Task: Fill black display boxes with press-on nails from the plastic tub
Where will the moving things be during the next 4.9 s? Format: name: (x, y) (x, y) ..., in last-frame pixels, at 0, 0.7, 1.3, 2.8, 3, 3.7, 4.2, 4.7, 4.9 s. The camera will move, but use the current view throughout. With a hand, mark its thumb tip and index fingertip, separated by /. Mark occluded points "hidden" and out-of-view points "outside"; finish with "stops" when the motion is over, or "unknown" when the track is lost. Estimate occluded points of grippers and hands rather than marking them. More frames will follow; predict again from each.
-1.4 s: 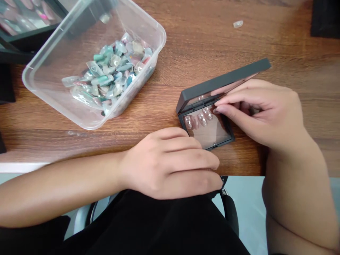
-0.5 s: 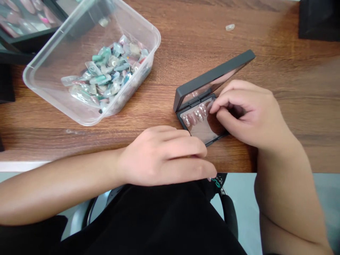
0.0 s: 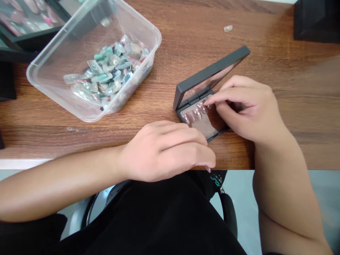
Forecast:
glittery pink press-on nail: (208, 169) (205, 157) (203, 147) (202, 133) (204, 128) (204, 123) (204, 123) (207, 123) (208, 125)
left hand: (203, 161)/(207, 164) (205, 163)/(209, 154) (213, 161)/(201, 152) (191, 155)/(196, 140) (191, 154)/(197, 137) (192, 157)/(199, 137) stops
right hand: (217, 104)/(205, 108) (211, 143)/(211, 130) (204, 164)/(207, 158) (206, 137)/(208, 141) (206, 134)/(210, 138) (211, 130)/(205, 122) (208, 132)/(209, 127) (212, 130)/(213, 135) (213, 130)/(212, 135)

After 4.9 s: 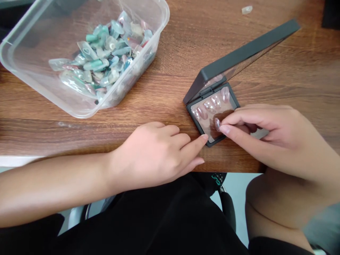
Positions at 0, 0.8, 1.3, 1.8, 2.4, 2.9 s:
glittery pink press-on nail: (218, 125) (216, 121) (208, 126) (205, 127) (205, 131) (206, 131)
left hand: (199, 159)/(205, 136) (197, 156)/(207, 136) (198, 156)/(207, 136) (196, 155)/(207, 138) (194, 156)/(207, 137) (191, 149)/(198, 136)
right hand: (224, 131)/(221, 136) (224, 127)/(230, 128) (215, 131)/(223, 136) (208, 128)/(221, 135) (215, 138)/(213, 133) (216, 140)/(216, 136)

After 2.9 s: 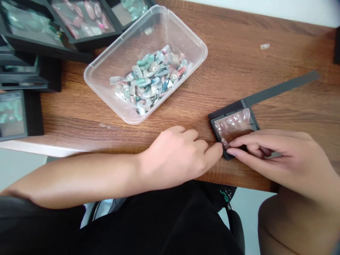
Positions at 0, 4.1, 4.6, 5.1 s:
glittery pink press-on nail: (225, 143) (234, 142) stops
glittery pink press-on nail: hidden hidden (143, 78) (174, 149)
left hand: (211, 158)/(218, 147) (139, 57)/(163, 12) (143, 74)/(164, 14) unknown

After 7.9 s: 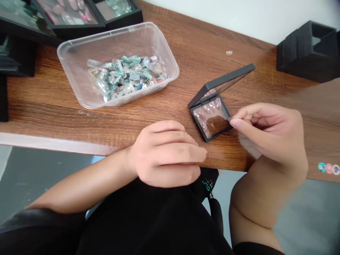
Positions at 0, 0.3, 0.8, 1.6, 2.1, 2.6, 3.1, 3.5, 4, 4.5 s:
black hinged display box: (211, 118) (211, 118) (211, 113) (212, 112) (210, 110) (210, 109) (210, 109) (210, 108) (210, 111) (211, 110)
glittery pink press-on nail: (230, 120) (220, 128) (214, 121) (212, 122) (211, 120) (212, 117) (211, 120) (214, 120) (214, 121) (210, 120)
left hand: (199, 168)/(192, 174) (201, 162)/(199, 170) (203, 157)/(196, 167) (210, 162)/(204, 164) (208, 162)/(202, 160) (201, 145)/(217, 132) (203, 147)/(211, 135) (199, 146)/(216, 132) (200, 147)/(209, 137) (200, 148)/(206, 136)
right hand: (232, 122)/(236, 124) (220, 129)/(222, 132) (217, 126)/(217, 122) (217, 126)/(215, 126) (216, 124)/(218, 125) (218, 122)/(219, 124) (219, 122)/(210, 123) (221, 119)/(220, 119) (215, 125)/(213, 119) (216, 126)/(208, 122)

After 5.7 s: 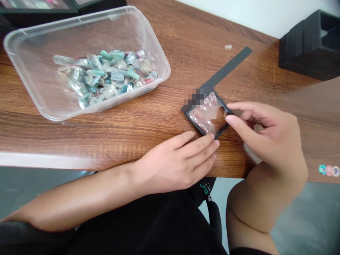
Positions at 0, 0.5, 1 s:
black hinged display box: (207, 115) (207, 122) (206, 132)
left hand: (203, 167)/(216, 157) (170, 206)/(189, 204) unknown
right hand: (229, 120)/(228, 108) (231, 121)/(232, 129) (237, 117)/(231, 114)

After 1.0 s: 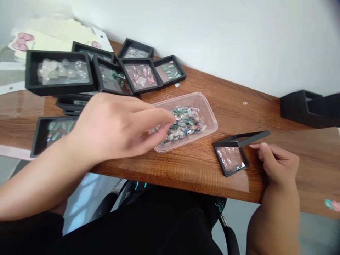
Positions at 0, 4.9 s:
left hand: (167, 129)/(169, 124) (178, 155)/(177, 153)
right hand: (257, 151)/(253, 149) (176, 158)/(179, 160)

